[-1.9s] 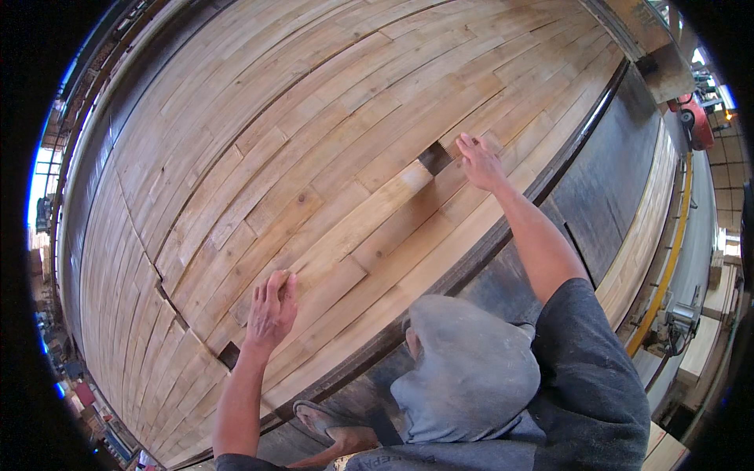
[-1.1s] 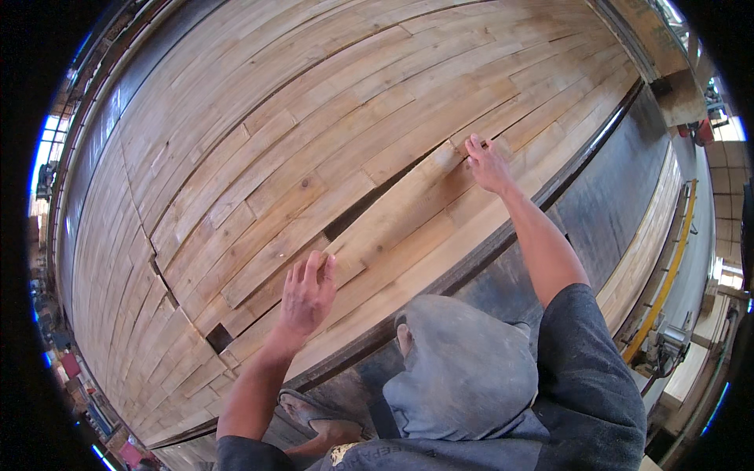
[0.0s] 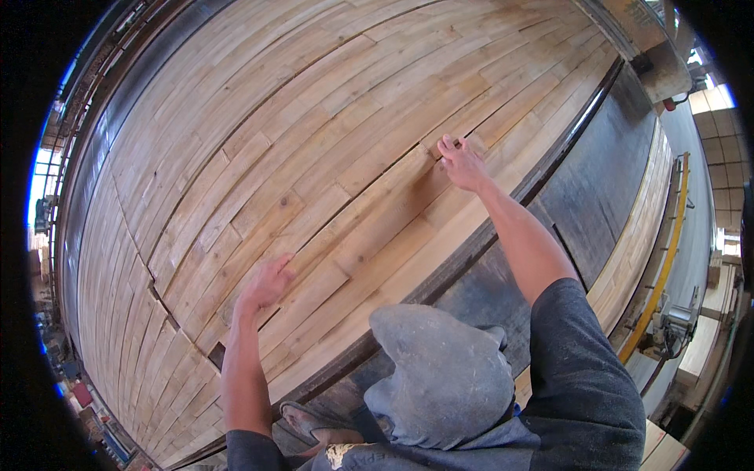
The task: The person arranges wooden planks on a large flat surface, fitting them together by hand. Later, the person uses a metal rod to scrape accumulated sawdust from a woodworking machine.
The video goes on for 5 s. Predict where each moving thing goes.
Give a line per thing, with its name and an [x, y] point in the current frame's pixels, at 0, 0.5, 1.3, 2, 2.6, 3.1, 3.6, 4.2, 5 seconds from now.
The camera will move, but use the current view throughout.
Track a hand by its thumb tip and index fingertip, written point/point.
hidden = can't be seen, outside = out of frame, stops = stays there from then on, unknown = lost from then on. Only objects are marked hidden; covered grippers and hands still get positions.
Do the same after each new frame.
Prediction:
short wooden plank: [442, 157] [437, 159] [405, 174] [348, 220] [347, 218] [350, 221] [350, 218] [383, 220] [379, 234]
tan wooden plank: [275, 317] [275, 317] [275, 317] [258, 314] [264, 304] [255, 311] [261, 309] [275, 295] [275, 295]
long light-brown wooden plank: hidden hidden hidden [279, 326] [279, 326] [279, 326] [279, 326] [277, 336] [265, 338]
left hand: [293, 273]/[291, 257] [294, 274]/[294, 259] [319, 242]/[314, 231] [239, 334]/[224, 336] [244, 322]/[249, 330] [217, 344]/[222, 348] [229, 341]/[228, 348] [233, 377]/[226, 382] [208, 390]/[208, 383]
right hand: [446, 162]/[440, 143] [447, 161]/[441, 144] [447, 144]/[464, 124] [366, 201]/[368, 172] [362, 208]/[368, 174] [370, 210]/[373, 175] [370, 208]/[376, 173] [393, 233]/[401, 205] [376, 250]/[397, 216]

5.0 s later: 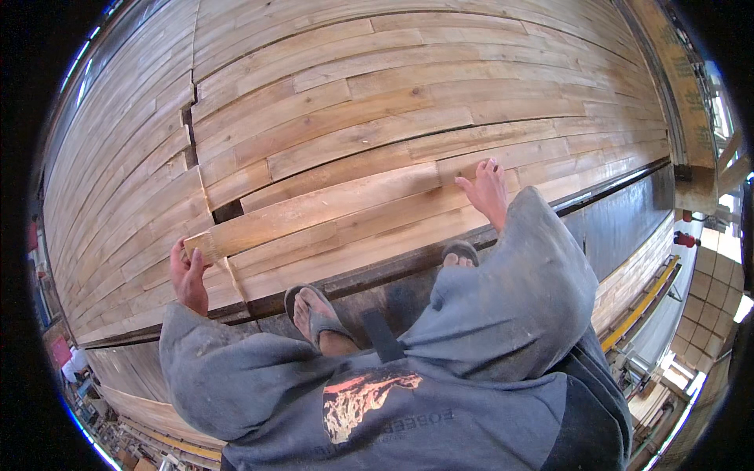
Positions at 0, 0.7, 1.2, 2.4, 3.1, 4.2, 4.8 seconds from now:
long light-brown wooden plank: [324, 205] [335, 213] [359, 195] [323, 215] [303, 237] hidden hidden
left hand: [198, 247]/[200, 241] [244, 229]/[241, 226] [243, 231]/[226, 218] [255, 262]/[228, 258] [231, 277]/[206, 279] outside [567, 452]/[558, 448]
right hand: [458, 179]/[486, 163] [462, 170]/[478, 161] [459, 177]/[486, 163] [468, 178]/[462, 166] [488, 138]/[500, 137] [600, 98]/[601, 111] outside/[141, 443]

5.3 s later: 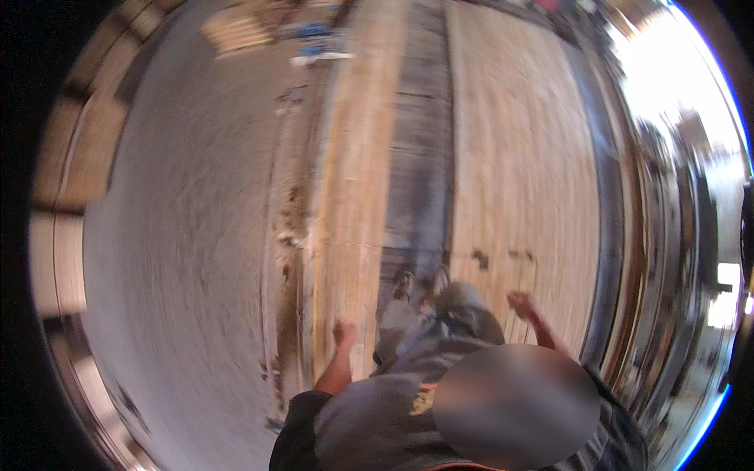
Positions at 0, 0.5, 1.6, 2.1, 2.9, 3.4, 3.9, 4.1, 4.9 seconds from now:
left hand: [349, 322]/[345, 320] [362, 222]/[357, 217] [485, 118]/[488, 117] [484, 150]/[492, 147] [485, 150]/[492, 142] [485, 147]/[489, 137] [488, 150]/[492, 140] [482, 143]/[488, 131] [481, 146]/[490, 134]
right hand: [507, 297]/[509, 298] [483, 317]/[477, 324] [490, 248]/[486, 253] [484, 271]/[480, 274] [481, 256]/[483, 264] [486, 256]/[491, 262] [484, 259]/[483, 265] [488, 241]/[487, 252] [485, 241]/[489, 255]

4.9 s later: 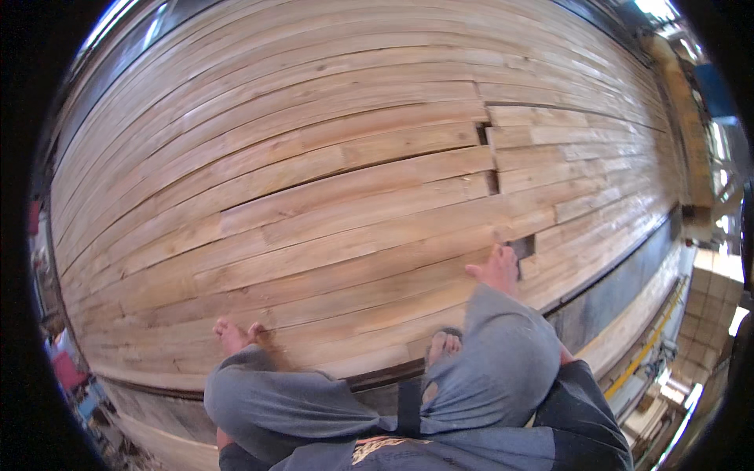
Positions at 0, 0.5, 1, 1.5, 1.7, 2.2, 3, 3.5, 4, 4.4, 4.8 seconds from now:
long honey-colored wooden plank: [377, 273] [380, 291] hidden hidden hidden hidden hidden hidden hidden hidden hidden
left hand: [256, 330]/[221, 320] [264, 323]/[243, 307] [259, 442]/[251, 400] [714, 300]/[663, 230] [582, 443]/[554, 371] outside [112, 445]/[114, 451] [43, 230]/[46, 253] unknown
right hand: [475, 270]/[501, 251] [479, 271]/[495, 264] outside outside outside outside outside unknown

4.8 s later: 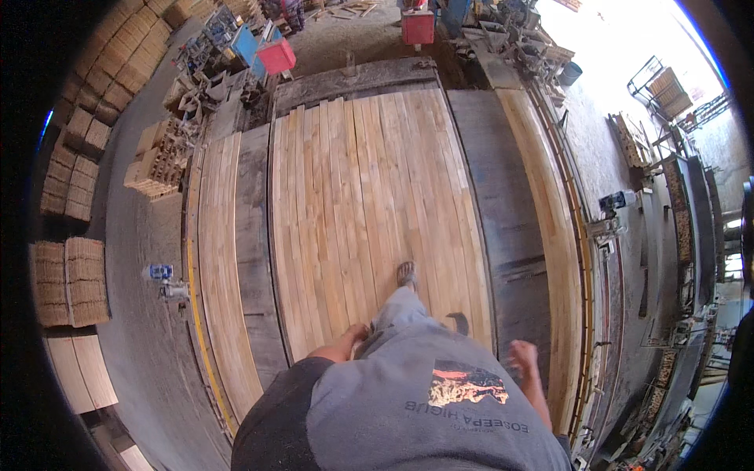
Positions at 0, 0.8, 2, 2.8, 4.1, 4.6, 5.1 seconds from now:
left hand: [371, 331]/[366, 334] [357, 152]/[355, 161] [336, 34]/[337, 37] [342, 50]/[343, 53] outside outside outside
right hand: [514, 343]/[510, 347] [491, 158]/[494, 162] [426, 14]/[426, 17] [403, 12]/[404, 14] outside outside outside

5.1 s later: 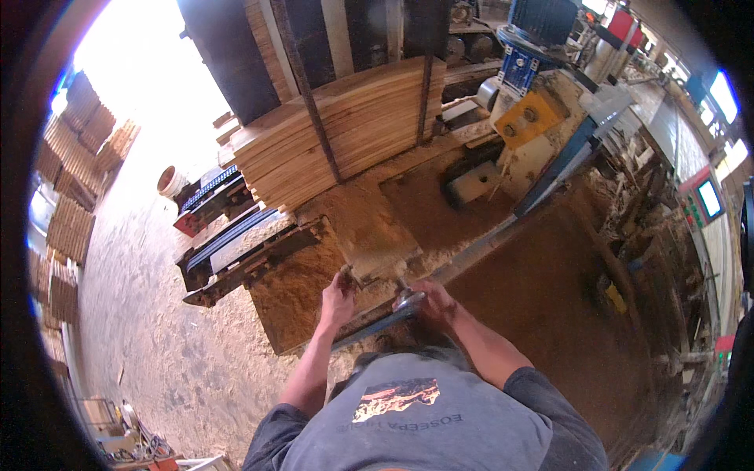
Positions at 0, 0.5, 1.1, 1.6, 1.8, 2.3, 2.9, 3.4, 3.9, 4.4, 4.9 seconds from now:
metal scraping rod: hidden hidden hidden hidden hidden hidden [627, 171] [668, 122] [607, 66] [580, 64] [583, 63]
left hand: [345, 287]/[343, 275] [330, 265]/[336, 261] [297, 248]/[307, 248] [419, 316]/[414, 321] [487, 292]/[482, 294] [519, 310]/[515, 311] [545, 362]/[541, 364] [572, 236]/[565, 234] [576, 124]/[563, 127] [572, 137]/[560, 139] [573, 129]/[561, 131]
right hand: [410, 285]/[398, 295] [411, 273]/[400, 273] [502, 322]/[489, 326] [569, 277]/[563, 279] [580, 243]/[576, 246] [600, 142]/[602, 137] [632, 180]/[627, 183] [671, 131]/[670, 125] [618, 66]/[617, 67] [599, 65]/[599, 66] [593, 67]/[593, 67]

